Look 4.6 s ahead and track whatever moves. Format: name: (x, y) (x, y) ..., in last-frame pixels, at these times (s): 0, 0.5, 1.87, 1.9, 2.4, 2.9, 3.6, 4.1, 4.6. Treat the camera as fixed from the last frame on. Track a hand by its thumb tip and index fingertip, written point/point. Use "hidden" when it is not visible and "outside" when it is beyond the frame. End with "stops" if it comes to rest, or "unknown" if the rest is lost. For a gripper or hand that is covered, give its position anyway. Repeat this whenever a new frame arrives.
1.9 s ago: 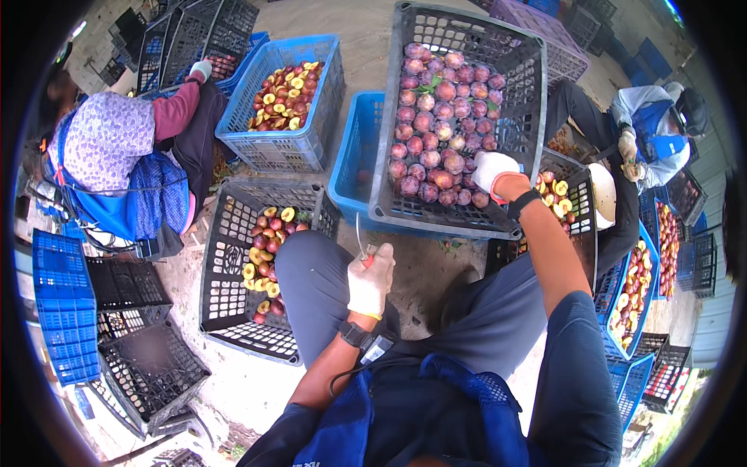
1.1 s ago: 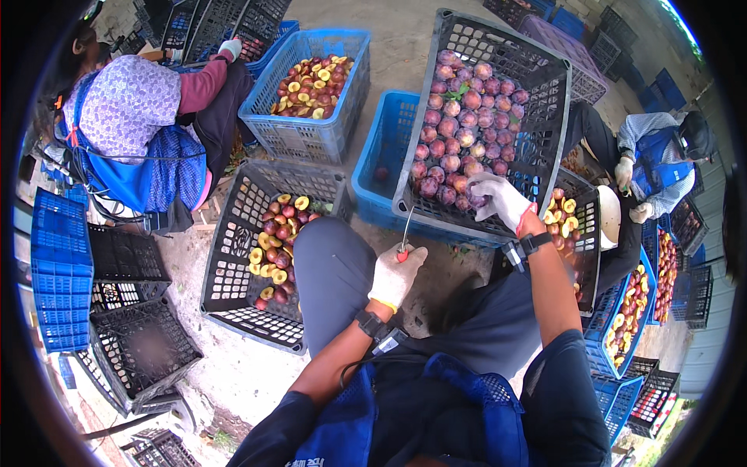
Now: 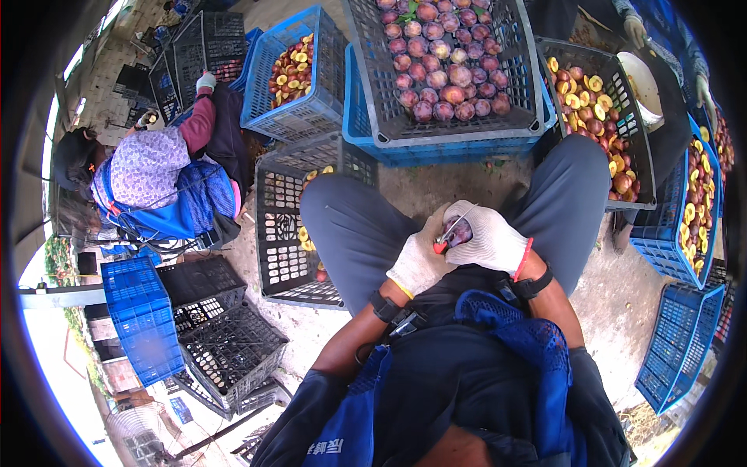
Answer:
curved knife with red handle: (445, 236) (449, 234) (451, 242) (451, 242) (455, 229) (449, 213) (433, 211) (432, 216) (436, 227)
dark purple plum: (459, 231) (465, 234) (458, 232) (458, 232) (457, 229) (445, 220) (429, 225) (429, 229) (426, 236)
left hand: (470, 257)/(451, 204) (471, 266)/(468, 256) (464, 254)/(461, 253) (465, 250)/(462, 249) (462, 237)/(460, 223) (470, 241)/(463, 219) (467, 249)/(460, 233) (448, 239)/(444, 226) (463, 253)/(456, 229)
right hand: (452, 252)/(447, 228) (457, 256)/(456, 232) (483, 241)/(451, 202) (483, 241)/(449, 202) (428, 263)/(443, 206) (427, 251)/(433, 205) (423, 246)/(419, 204) (426, 252)/(422, 208) (418, 262)/(418, 215)

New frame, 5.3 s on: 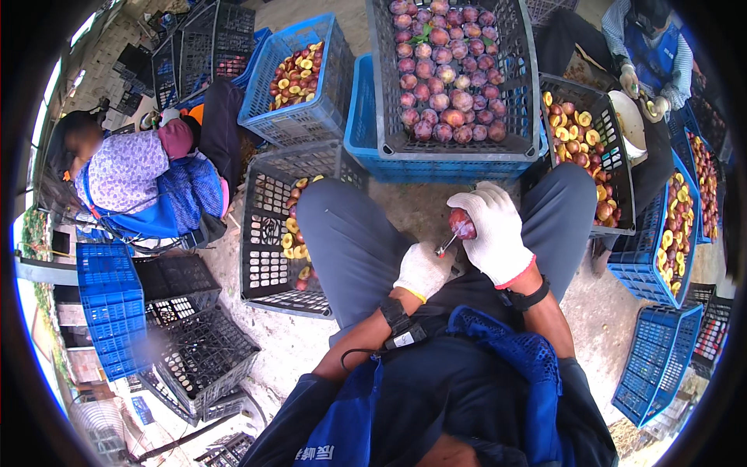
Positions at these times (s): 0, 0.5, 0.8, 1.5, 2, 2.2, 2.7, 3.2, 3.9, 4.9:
curved knife with red handle: (448, 244) (408, 204) (386, 208) (436, 181) (458, 195) (430, 187) (319, 158) (209, 194) (401, 171) (440, 207)
dark purple plum: (461, 223) (449, 219) (424, 223) hidden hidden hidden (476, 178) hidden hidden hidden
yellowish-red plum: (462, 100) (462, 100) (462, 100) (462, 100) (462, 100) (462, 100) (462, 100) (462, 100) (458, 97) (448, 214)
left hand: (451, 247)/(445, 247) (437, 202)/(438, 201) (416, 208)/(421, 209) (439, 187)/(438, 193) (452, 188)/(446, 187) (445, 183)/(439, 182) (372, 159)/(375, 161) (221, 171)/(241, 176) (414, 184)/(412, 177) (446, 225)/(442, 188)
right hand: (469, 224)/(458, 201) (450, 224)/(441, 196) (428, 231)/(433, 209) (450, 191)/(445, 192) (453, 198)/(448, 199) (436, 192)/(434, 195) (490, 148)/(472, 165) (563, 74)/(563, 70) (440, 100)/(455, 87) (450, 212)/(443, 197)

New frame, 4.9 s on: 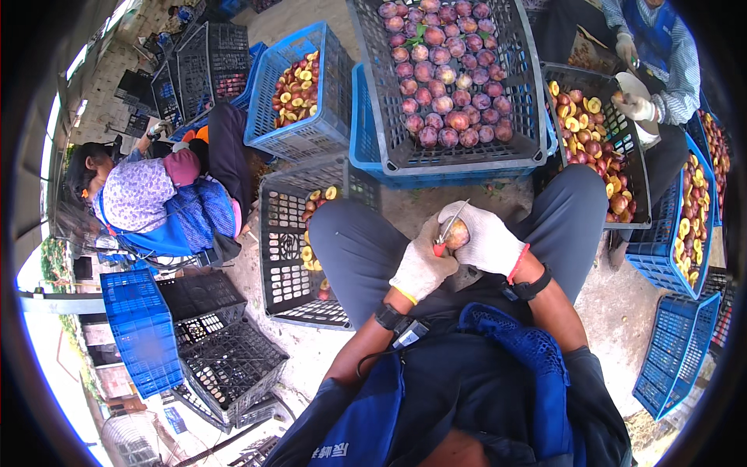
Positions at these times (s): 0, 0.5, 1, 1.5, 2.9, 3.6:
curved knife with red handle: (445, 232) (439, 253) (439, 228) (397, 225) (453, 219) (445, 222)
yellowish-red plum: (455, 233) (456, 246) (447, 234) (457, 210) (452, 223) (444, 226)
left hand: (451, 250)/(445, 212) (455, 274)/(448, 267) (452, 267)/(449, 269) (416, 241)/(420, 228) (456, 234)/(450, 229) (452, 244)/(448, 245)
right hand: (454, 239)/(446, 224) (461, 255)/(449, 235) (451, 238)/(442, 220) (446, 240)/(450, 195) (430, 243)/(443, 207) (434, 241)/(440, 204)

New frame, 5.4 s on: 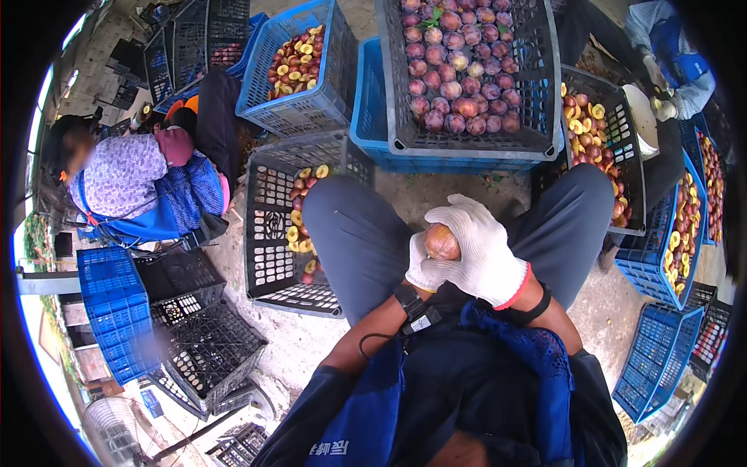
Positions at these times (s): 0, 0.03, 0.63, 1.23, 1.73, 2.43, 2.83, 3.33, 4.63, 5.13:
curved knife with red handle: hidden hidden hidden (456, 235) (459, 226) (415, 204) (415, 187) (440, 182) (310, 204) (213, 196)
yellowish-red plum: (441, 242) (441, 242) (446, 246) (469, 221) (525, 178) (454, 218) hidden hidden (530, 222) hidden
left hand: (456, 245)/(454, 231) (447, 239)/(450, 227) (454, 238)/(449, 222) (479, 242)/(466, 225) (468, 245)/(465, 247) (440, 203)/(442, 214) (441, 190)/(441, 197) (449, 189)/(445, 198) (378, 194)/(378, 203) (235, 175)/(253, 182)
right hand: (434, 258)/(437, 218) (432, 260)/(435, 219) (432, 289)/(426, 229) (458, 251)/(464, 198) (513, 196)/(524, 161) (453, 228)/(454, 204) (450, 197)/(447, 195) (456, 188)/(449, 190) (530, 188)/(522, 203) (624, 106)/(623, 101)

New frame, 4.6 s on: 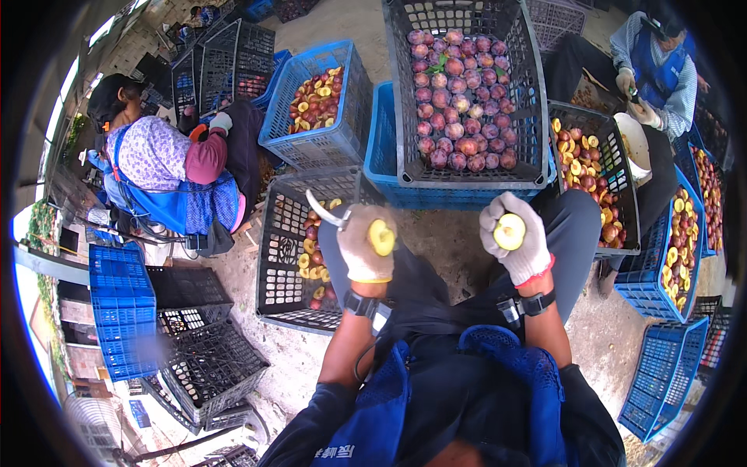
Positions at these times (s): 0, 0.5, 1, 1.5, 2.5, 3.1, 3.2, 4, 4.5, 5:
curved knife with red handle: (329, 216) (245, 206) (395, 208) (405, 203) (462, 269) (465, 259) (472, 250) (471, 261) (480, 257) (469, 248)
orange-red plum: (467, 146) (467, 146) (455, 144) (457, 137) (472, 265) (470, 262) (474, 255) (489, 241) (474, 258) (467, 251)
left hand: (384, 211)/(384, 219) (266, 191)/(281, 199) (415, 211)/(411, 220) (424, 217)/(424, 209) (474, 288)/(463, 236) (477, 271)/(467, 242) (479, 266)/(472, 237) (481, 267)/(476, 268) (466, 266)/(466, 259) (471, 267)/(472, 257)
right hand: (508, 204)/(503, 217) (592, 128)/(593, 124) (442, 147)/(455, 137) (442, 153)/(438, 126) (466, 284)/(466, 260) (471, 269)/(466, 254) (475, 266)/(469, 251) (497, 246)/(480, 221) (455, 275)/(458, 241) (448, 282)/(446, 242)

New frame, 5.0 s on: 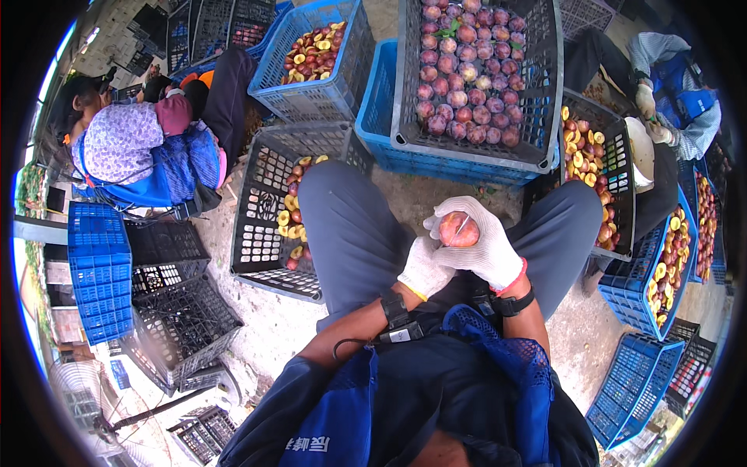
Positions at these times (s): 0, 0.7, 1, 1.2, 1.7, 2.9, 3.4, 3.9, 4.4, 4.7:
curved knife with red handle: (461, 226) (462, 231) (455, 226) (462, 228) (447, 236) (456, 245) (404, 199) (401, 194) (427, 190) (436, 184)
orange-red plum: (459, 230) (459, 232) (454, 226) (459, 231) (445, 235) (486, 219) (430, 223) hidden hidden hidden
left hand: (461, 247)/(462, 236) (462, 254)/(457, 250) (456, 259)/(451, 255) (460, 252)/(456, 245) (454, 252)/(448, 237) (451, 255)/(444, 258) (426, 199)/(424, 203) (415, 197)/(416, 205) (439, 199)/(432, 204) (444, 191)/(439, 198)
right hand: (436, 263)/(439, 218) (437, 250)/(446, 215) (442, 244)/(452, 209) (440, 256)/(443, 217) (432, 265)/(441, 214) (482, 241)/(488, 200) (417, 239)/(426, 192) (414, 223)/(416, 211) (443, 195)/(434, 199) (453, 194)/(444, 196)

